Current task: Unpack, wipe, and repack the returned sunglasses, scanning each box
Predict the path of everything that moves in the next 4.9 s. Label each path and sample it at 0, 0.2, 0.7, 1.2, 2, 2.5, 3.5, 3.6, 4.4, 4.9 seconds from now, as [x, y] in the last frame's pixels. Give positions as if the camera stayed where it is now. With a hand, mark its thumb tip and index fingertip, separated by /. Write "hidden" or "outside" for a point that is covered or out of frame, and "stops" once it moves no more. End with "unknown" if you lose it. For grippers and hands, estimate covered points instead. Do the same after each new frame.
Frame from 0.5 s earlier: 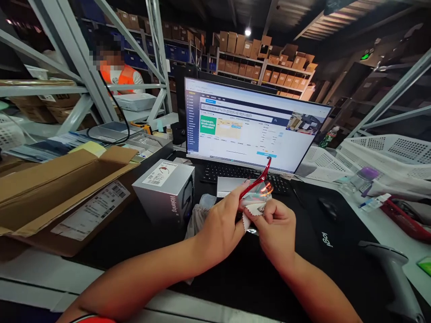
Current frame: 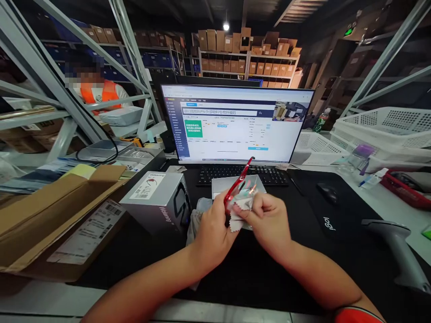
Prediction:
red-framed sunglasses: [240, 192] [249, 195] [248, 194] [238, 203] [238, 214] [232, 212] [236, 222] [236, 221] [241, 221] [239, 205]
white cleaning cloth: [240, 214] [256, 204] [253, 201] [302, 167] [247, 217] [258, 204] [246, 226] [247, 225] [265, 234] [289, 189]
left hand: [238, 214]/[235, 190] [240, 216]/[245, 190] [238, 215]/[247, 190] [219, 210]/[239, 187] [235, 216]/[248, 211] [218, 205]/[233, 194] [241, 221]/[243, 212] [237, 217]/[240, 210] [229, 215]/[233, 200] [212, 202]/[220, 187]
right hand: [235, 207]/[265, 222] [255, 190]/[277, 207] [258, 184]/[277, 199] [302, 177]/[314, 193] [251, 223]/[264, 230] [263, 213]/[274, 217] [247, 223]/[263, 231] [247, 228]/[269, 228] [262, 250]/[290, 226] [298, 198]/[312, 199]

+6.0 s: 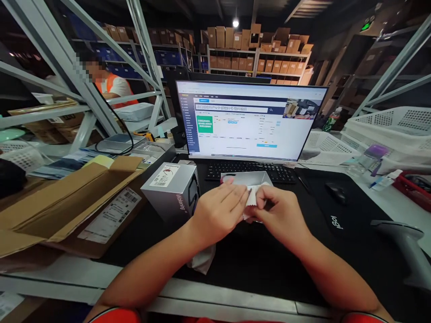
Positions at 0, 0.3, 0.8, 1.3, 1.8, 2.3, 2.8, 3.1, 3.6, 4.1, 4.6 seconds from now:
red-framed sunglasses: [246, 205] [250, 205] [256, 207] [251, 212] [262, 181] [267, 198] [258, 188] [261, 181] [265, 193] [267, 195] [258, 197]
white cleaning cloth: [252, 202] [265, 208] [281, 219] [263, 208] [267, 200] [282, 191] [263, 194] [257, 202] [269, 189] [284, 188] [315, 171]
left hand: [250, 207]/[251, 198] [247, 201]/[252, 192] [240, 199]/[246, 188] [251, 204]/[261, 193] [253, 213]/[252, 183] [251, 213]/[263, 204] [245, 201]/[249, 197] [249, 201]/[253, 193] [252, 204]/[255, 202] [255, 208]/[257, 208] [243, 205]/[243, 209]
right hand: [250, 207]/[263, 211] [261, 218]/[284, 208] [282, 228]/[307, 209] [264, 212]/[287, 216] [252, 205]/[282, 211] [275, 185]/[301, 191] [254, 191]/[275, 210] [247, 200]/[273, 217] [272, 181]/[291, 196] [279, 179]/[298, 190] [314, 177]/[347, 190]

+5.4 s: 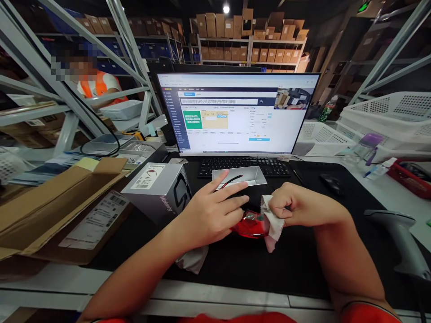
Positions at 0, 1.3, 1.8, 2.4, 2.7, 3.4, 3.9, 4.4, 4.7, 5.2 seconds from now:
red-framed sunglasses: [250, 224] [246, 219] [238, 215] [235, 218] [238, 218] [243, 209] [234, 178] [248, 195] [241, 178] [262, 172]
white cleaning cloth: [273, 221] [274, 206] [245, 216] [249, 220] [258, 219] [274, 187] [241, 192] [257, 187] [239, 200] [269, 179]
left hand: [236, 213]/[237, 216] [231, 214]/[233, 216] [234, 204]/[230, 209] [232, 205]/[229, 212] [233, 209]/[230, 215] [229, 203]/[224, 208] [223, 187]/[221, 183] [249, 209]/[241, 198] [227, 197]/[228, 195] [231, 196]/[234, 168]
right hand: [276, 222]/[292, 212] [274, 222]/[298, 215] [253, 213]/[263, 213] [246, 224]/[270, 216] [255, 228]/[280, 218] [278, 188]/[310, 187] [234, 192]/[261, 204] [258, 167]/[274, 178] [231, 192]/[255, 207] [260, 175]/[285, 182]

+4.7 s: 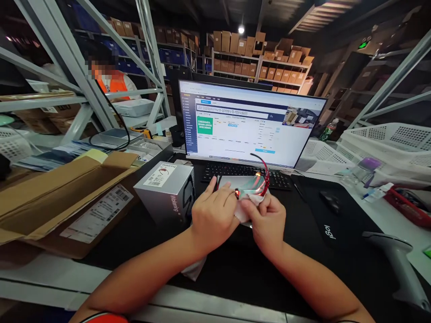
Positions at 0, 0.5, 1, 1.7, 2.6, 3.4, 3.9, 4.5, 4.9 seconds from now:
red-framed sunglasses: [252, 186] [273, 182] [245, 202] [243, 210] [247, 191] [231, 201] [239, 203] [248, 208] [244, 199]
white cleaning cloth: [248, 206] [279, 189] [253, 207] [255, 227] [292, 185] [258, 199] [271, 202] [283, 206] [273, 211]
left hand: [237, 202]/[237, 201] [240, 202]/[248, 176] [244, 206]/[252, 185] [237, 207]/[245, 194] [227, 193]/[235, 175] [232, 203]/[240, 190] [240, 205]/[243, 198] [239, 210]/[245, 199] [228, 200]/[237, 185]
right hand: [242, 198]/[263, 215] [271, 184]/[293, 194] [245, 215]/[266, 220] [254, 230]/[281, 223] [309, 201]/[305, 195] [251, 215]/[252, 225] [261, 212]/[261, 227] [273, 219]/[276, 231] unknown

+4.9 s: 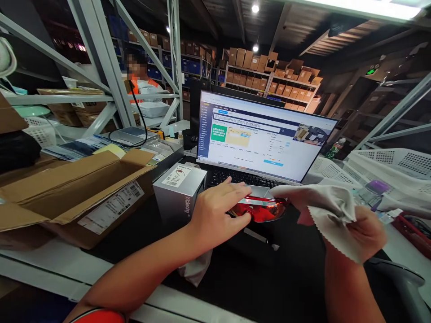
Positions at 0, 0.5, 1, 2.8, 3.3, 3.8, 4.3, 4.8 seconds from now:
red-framed sunglasses: [259, 207] [259, 215] [282, 194] [285, 228] [289, 228] [250, 178] [237, 174] [281, 179]
white cleaning cloth: [284, 222] [273, 227] [290, 213] hidden [318, 239] [308, 206] [306, 227] [306, 227]
left hand: [243, 206]/[253, 193] [253, 214]/[264, 210] [240, 202]/[250, 190] [267, 231]/[266, 228] [268, 233]/[267, 231] [249, 200]/[245, 193] [234, 177]/[232, 176] [256, 224]/[258, 221]

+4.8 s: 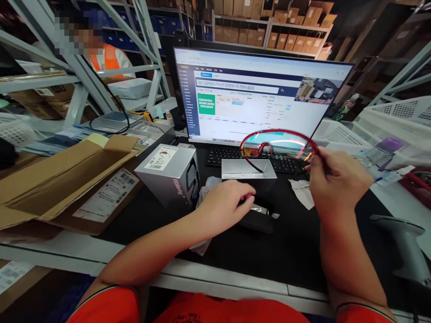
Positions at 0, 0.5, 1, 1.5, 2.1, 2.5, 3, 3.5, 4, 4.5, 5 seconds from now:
red-framed sunglasses: [277, 148] [308, 130] [316, 115] [298, 114] [282, 121] [255, 140] [253, 173] [245, 177] [283, 148] [331, 146] [309, 227]
white protective lens strip: hidden [266, 218] [255, 217] [225, 188] [219, 198] [210, 188] [220, 210] [251, 190] [284, 155] [327, 159] [305, 234]
translucent grey pouch: [205, 211] [205, 211] [205, 211] [205, 211] [205, 211] [205, 211] [205, 211] [205, 211] [204, 226] [236, 196] [234, 193]
left hand: [251, 199]/[255, 196] [251, 222]/[254, 217] [247, 206]/[258, 202] [232, 187]/[221, 172] [225, 185]/[226, 180] [211, 176]/[215, 173] [220, 188]/[221, 194] [219, 200]/[221, 193] [208, 193]/[216, 194] [242, 208]/[250, 207] [251, 223]/[248, 226]
right hand: [312, 156]/[307, 150] [348, 148]/[340, 144] [346, 148]/[340, 142] [332, 151]/[324, 150] [313, 160]/[308, 160] [289, 175]/[284, 176] [282, 182]/[281, 189] [274, 188]/[268, 184] [309, 158]/[308, 156] [364, 158]/[358, 151] [339, 241]/[333, 231]

